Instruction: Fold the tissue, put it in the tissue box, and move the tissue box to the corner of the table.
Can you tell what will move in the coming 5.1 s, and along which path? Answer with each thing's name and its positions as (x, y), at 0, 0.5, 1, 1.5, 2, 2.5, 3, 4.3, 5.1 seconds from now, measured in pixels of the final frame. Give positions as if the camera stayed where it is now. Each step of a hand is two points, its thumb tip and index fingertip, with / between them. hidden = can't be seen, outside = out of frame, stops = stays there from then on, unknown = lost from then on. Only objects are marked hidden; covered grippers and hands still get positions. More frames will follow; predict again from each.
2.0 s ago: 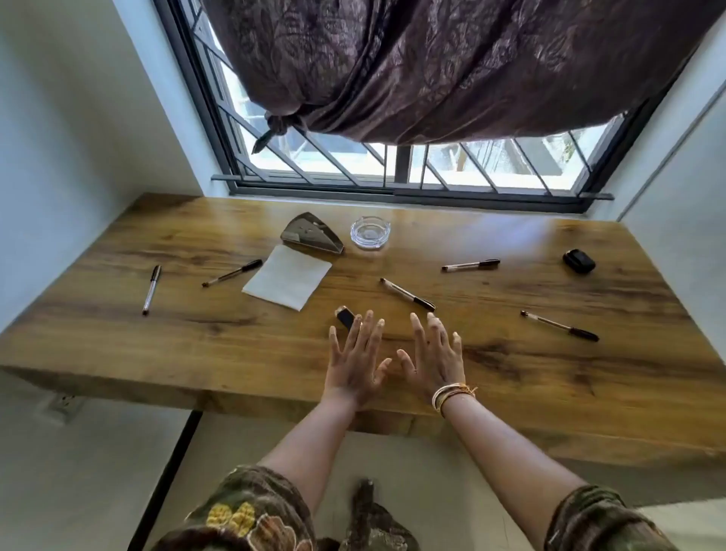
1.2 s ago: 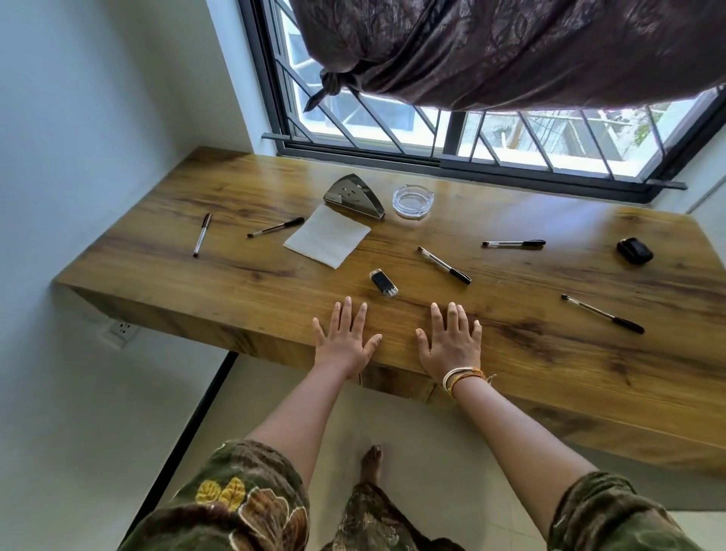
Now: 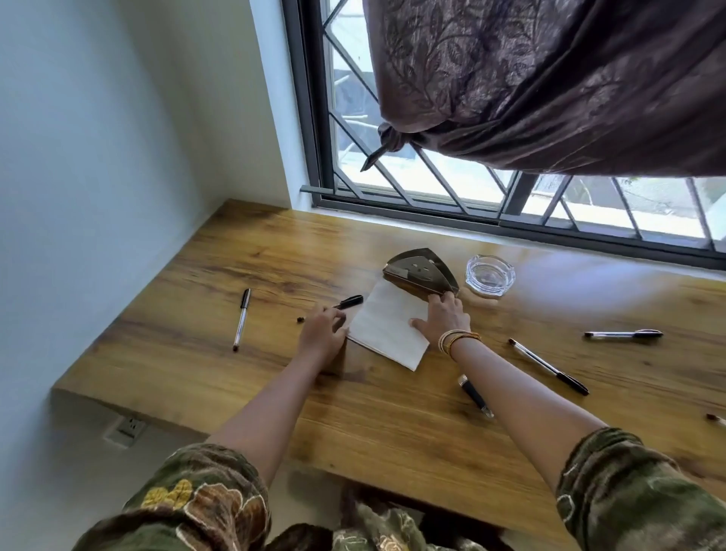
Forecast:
white paper tissue: (389, 324) (390, 324) (371, 305) (361, 294) (366, 308) (363, 307) (383, 289) (420, 250) (415, 259)
left hand: (346, 328)/(341, 320) (339, 318)/(344, 313) (369, 279)/(371, 293) (353, 290)/(351, 287) (339, 306)/(345, 305) (352, 295)/(370, 299) (360, 273)/(394, 290) (401, 251)/(394, 256) (396, 270)/(394, 260)
right hand: (410, 319)/(432, 301) (406, 317)/(421, 311) (376, 314)/(371, 311) (391, 284)/(376, 310) (381, 316)/(384, 304) (381, 309)/(369, 301) (386, 307)/(385, 306) (445, 262)/(443, 253) (434, 286)/(441, 276)

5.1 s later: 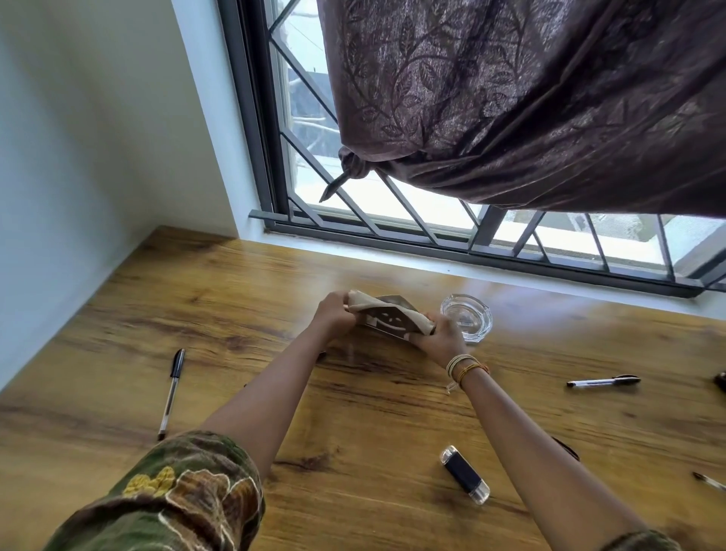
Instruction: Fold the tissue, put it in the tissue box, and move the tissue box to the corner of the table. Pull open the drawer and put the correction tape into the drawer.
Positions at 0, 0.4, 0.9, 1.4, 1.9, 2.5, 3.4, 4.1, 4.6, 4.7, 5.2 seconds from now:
white paper tissue: (386, 307) (381, 305) (308, 329) (190, 305) (129, 256) (117, 257) (116, 262) stops
metal smiley-face tissue holder: (392, 319) (383, 317) (315, 343) (197, 320) (143, 263) (127, 260) (129, 268) stops
left hand: (363, 317)/(361, 304) (357, 325)/(353, 309) (299, 363)/(285, 348) (168, 333)/(159, 328) (122, 276)/(112, 283) (117, 277)/(108, 282) (173, 334)/(120, 325) (338, 488)/(317, 440) (333, 531)/(320, 478) (348, 540)/(333, 490) outside
right hand: (407, 336)/(415, 323) (399, 335)/(409, 315) (340, 347)/(341, 326) (218, 318)/(230, 308) (189, 271)/(200, 258) (204, 289)/(198, 280) (269, 333)/(277, 315) (366, 463)/(370, 436) (382, 535)/(375, 507) outside outside

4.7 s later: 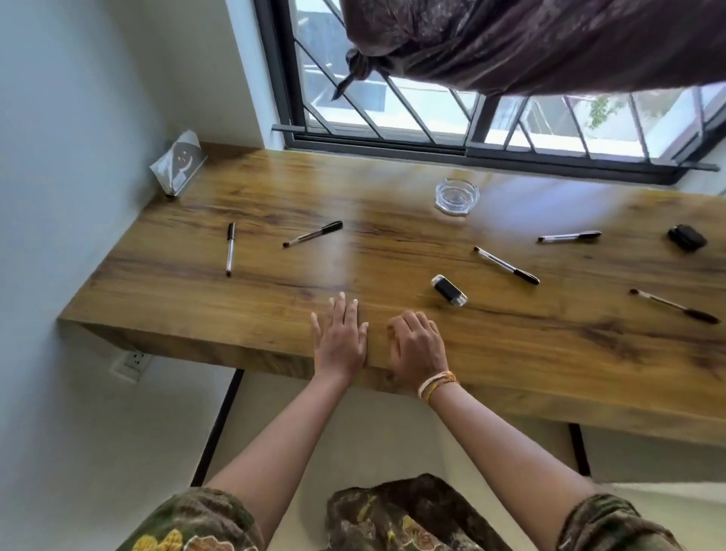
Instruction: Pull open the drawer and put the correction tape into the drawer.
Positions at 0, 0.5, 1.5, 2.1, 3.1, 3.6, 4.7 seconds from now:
wooden drawer: (579, 410) (632, 428) (655, 511) outside outside outside outside
left hand: (363, 322)/(351, 299) (451, 371)/(432, 329) (470, 409)/(456, 362) (507, 510)/(494, 492) outside outside (430, 370)/(406, 322)
right hand: (399, 338)/(393, 333) (485, 411)/(471, 419) (564, 489)/(555, 486) (532, 508)/(526, 461) outside outside (450, 330)/(466, 316)

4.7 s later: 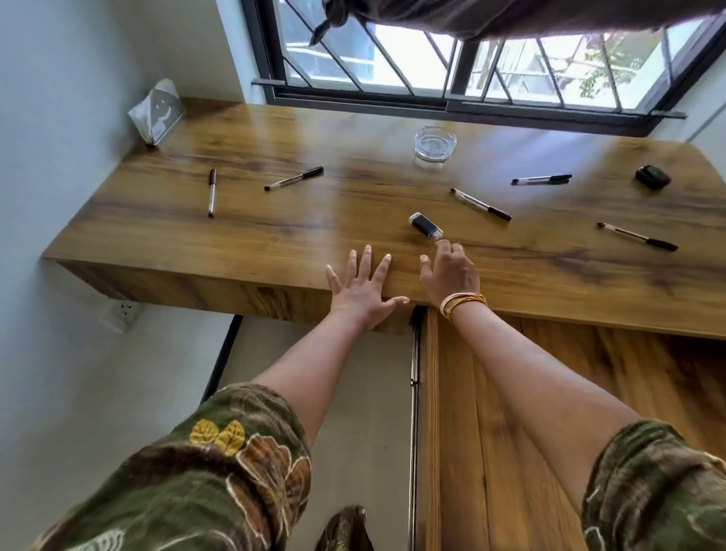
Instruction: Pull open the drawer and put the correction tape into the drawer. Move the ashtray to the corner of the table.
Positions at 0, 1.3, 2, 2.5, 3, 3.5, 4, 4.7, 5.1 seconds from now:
black and clear correction tape: (425, 226) (486, 339) (456, 343) (455, 343) (455, 343) (455, 343) (455, 343) (455, 343) hidden
clear glass ashtray: (434, 143) (434, 143) (434, 143) (434, 143) (434, 143) (434, 143) (434, 143) (418, 143) (338, 133)
left hand: (407, 294)/(385, 254) (432, 313)/(395, 266) (394, 335)/(393, 265) (379, 344)/(394, 274) (365, 317)/(362, 272) (321, 247)/(322, 220) (362, 212)/(361, 181) (369, 219)/(369, 177) (315, 133)/(310, 142)
right hand: (425, 256)/(441, 245) (481, 334)/(479, 335) (457, 339)/(476, 349) (470, 383)/(468, 370) (410, 319)/(414, 301) (372, 226)/(381, 219) (412, 163)/(417, 173) (419, 147)/(425, 156) (341, 136)/(351, 132)

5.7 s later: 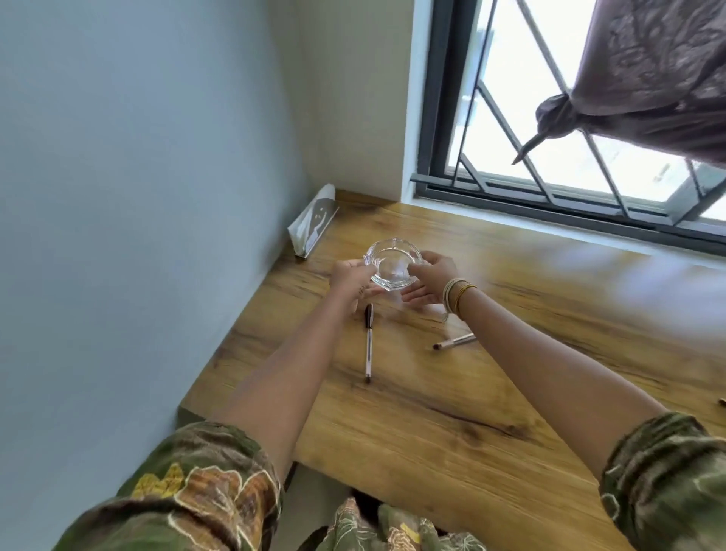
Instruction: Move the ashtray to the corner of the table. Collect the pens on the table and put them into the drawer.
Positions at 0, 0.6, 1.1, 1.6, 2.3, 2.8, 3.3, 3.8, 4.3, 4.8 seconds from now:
clear glass ashtray: (392, 264) (366, 236) stops
clear pen with black cap: (369, 342) (369, 342) (369, 342) (369, 342) (379, 344) (407, 351) (409, 344) (409, 333) (433, 333) (506, 352)
clear pen with black cap: (457, 341) (457, 341) (457, 341) (457, 341) (457, 341) (465, 343) (459, 337) (418, 327) (440, 331) (511, 351)
left hand: (375, 272)/(369, 267) (350, 238)/(345, 238) (345, 236)/(348, 238) (341, 276)/(343, 270) (371, 318)/(374, 329) (417, 340)/(408, 329) (412, 324)/(412, 330) (410, 323)/(408, 321) (443, 326)/(439, 323) (518, 347)/(516, 344)
right hand: (409, 272)/(414, 257) (378, 240)/(389, 230) (375, 234)/(387, 228) (386, 274)/(387, 273) (371, 331)/(387, 340) (457, 333)/(465, 340) (457, 344)/(459, 335) (416, 336)/(421, 334) (434, 346)/(448, 335) (523, 347)/(531, 354)

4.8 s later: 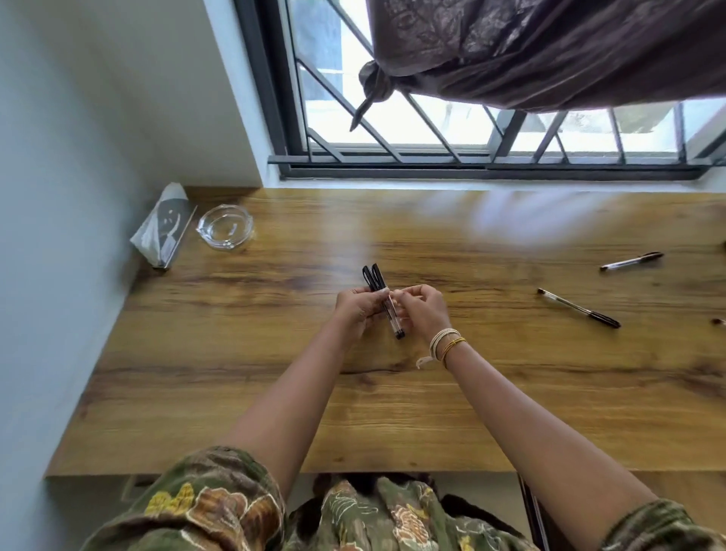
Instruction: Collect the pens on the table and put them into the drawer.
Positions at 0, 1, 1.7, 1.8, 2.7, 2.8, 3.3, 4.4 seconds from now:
clear pen with black cap: (382, 302) (472, 306) (486, 290) (483, 286) (505, 275) stops
clear pen with black cap: (388, 300) (481, 304) (496, 290) (496, 284) (514, 271) stops
clear pen with black cap: (579, 308) (600, 305) (559, 270) (548, 269) (572, 253) (571, 253) (571, 253) (571, 260)
clear pen with black cap: (631, 261) (631, 261) (631, 261) (631, 261) (631, 261) (624, 265) (578, 262) (505, 272)
left hand: (390, 294)/(388, 292) (485, 299)/(479, 298) (498, 284)/(495, 284) (498, 278)/(497, 278) (527, 267)/(516, 266) (527, 269)/(514, 267) stops
right hand: (392, 293)/(400, 297) (552, 305)/(549, 307) (512, 296)/(515, 287) (506, 294)/(510, 284) (599, 258)/(609, 257) (602, 260)/(613, 262) (593, 276)/(586, 269) (525, 288)/(534, 286)

